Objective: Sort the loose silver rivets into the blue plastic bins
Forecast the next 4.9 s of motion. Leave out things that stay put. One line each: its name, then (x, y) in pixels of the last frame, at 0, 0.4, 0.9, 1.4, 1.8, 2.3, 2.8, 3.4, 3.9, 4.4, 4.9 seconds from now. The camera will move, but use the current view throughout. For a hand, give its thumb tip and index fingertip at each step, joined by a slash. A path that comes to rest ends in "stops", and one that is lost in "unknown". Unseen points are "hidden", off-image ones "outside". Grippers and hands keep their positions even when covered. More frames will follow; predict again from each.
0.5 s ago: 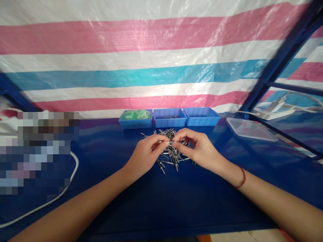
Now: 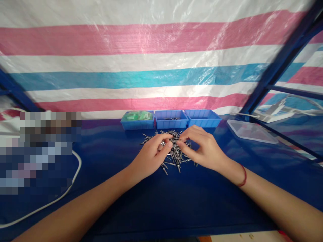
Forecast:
silver rivet: (175, 140) (175, 110) hidden hidden hidden hidden hidden hidden hidden hidden hidden
silver rivet: hidden hidden hidden hidden hidden (177, 141) (177, 142) (177, 138) (177, 141) (173, 121) hidden
left hand: (171, 143)/(172, 139) (169, 147)/(172, 139) (178, 159)/(183, 159) (179, 158)/(182, 160) (178, 156)/(177, 159) (175, 141)/(176, 142) (176, 143)/(175, 144) (173, 141)/(174, 142) (173, 141)/(176, 144) (167, 139)/(170, 131) (174, 154)/(177, 154)
right hand: (179, 141)/(182, 143) (176, 110)/(178, 113) (191, 131)/(188, 132) (188, 133)/(185, 135) (186, 134)/(183, 135) (181, 144)/(177, 142) (177, 145)/(178, 148) (179, 142)/(181, 141) (180, 145)/(181, 144) (178, 123)/(178, 123) (181, 119)/(181, 115)

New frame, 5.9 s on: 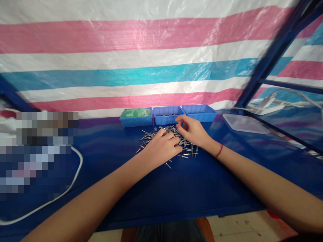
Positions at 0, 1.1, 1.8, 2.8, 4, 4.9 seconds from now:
silver rivet: hidden (165, 129) (168, 129) (180, 111) hidden hidden
left hand: (176, 148)/(175, 151) (169, 133)/(164, 131) (169, 133)/(167, 133) (170, 138)/(174, 134) (171, 147)/(172, 150) (168, 145)/(170, 146)
right hand: (179, 126)/(175, 123) (167, 132)/(169, 129) (169, 130)/(169, 129) (183, 112)/(183, 113) (177, 124)/(172, 125) (175, 126)/(171, 127)

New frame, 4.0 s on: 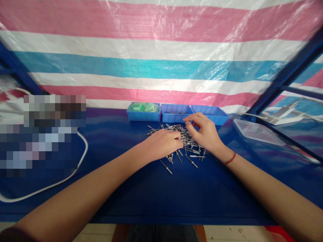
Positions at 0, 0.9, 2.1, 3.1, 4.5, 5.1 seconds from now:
left hand: (178, 146)/(179, 149) (175, 143)/(177, 145) (174, 126)/(176, 130) (175, 129)/(177, 131) (178, 140)/(177, 141) (173, 125)/(175, 129)
right hand: (188, 123)/(183, 123) (186, 125)/(181, 125) (177, 132)/(174, 132) (180, 131)/(182, 128) (187, 123)/(185, 122) (178, 130)/(178, 131)

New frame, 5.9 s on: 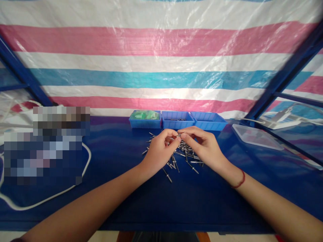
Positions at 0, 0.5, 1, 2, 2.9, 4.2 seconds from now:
silver rivet: (179, 134) (180, 133) (180, 110) hidden hidden hidden
left hand: (180, 139)/(178, 138) (177, 136)/(177, 135) (169, 133)/(169, 127) (186, 149)/(183, 152) (179, 151)/(180, 153) (183, 137)/(183, 137)
right hand: (182, 136)/(179, 134) (181, 136)/(177, 137) (182, 110)/(181, 113) (198, 125)/(194, 124) (196, 128)/(192, 126) (185, 133)/(181, 133)

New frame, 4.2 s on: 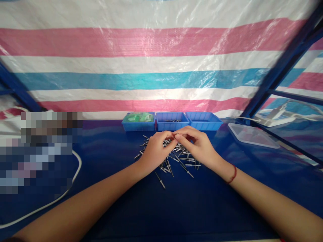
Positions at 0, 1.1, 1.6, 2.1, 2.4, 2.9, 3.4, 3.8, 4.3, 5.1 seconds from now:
silver rivet: (174, 136) (183, 114) hidden hidden hidden hidden hidden hidden hidden hidden
left hand: (175, 140)/(176, 140) (167, 138)/(169, 136) (169, 146)/(170, 150) (179, 149)/(181, 150) (179, 149)/(179, 151) (179, 134)/(178, 135) (180, 138)/(181, 139) (181, 139)/(181, 141) (178, 138)/(174, 142) (166, 141)/(170, 141)
right hand: (177, 136)/(173, 136) (185, 114)/(183, 118) (186, 127)/(185, 122) (186, 134)/(183, 129) (186, 135)/(183, 129) (180, 140)/(178, 141) (182, 137)/(180, 137) (182, 137)/(179, 135) (181, 140)/(176, 141) (174, 113)/(174, 114)

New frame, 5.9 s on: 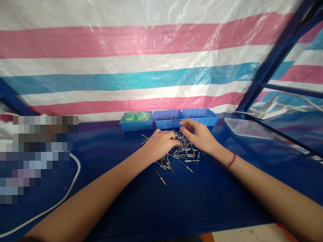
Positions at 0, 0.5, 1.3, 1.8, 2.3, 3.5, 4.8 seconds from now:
left hand: (174, 144)/(178, 146) (175, 144)/(174, 144) (172, 144)/(174, 145) (172, 145)/(171, 146) (172, 143)/(171, 143) (175, 141)/(174, 142) (174, 136)/(173, 137)
right hand: (182, 129)/(179, 126) (181, 130)/(178, 127) (181, 131)/(178, 127) (180, 132)/(177, 127) (179, 133)/(176, 129) (178, 135)/(175, 136) (176, 133)/(175, 134)

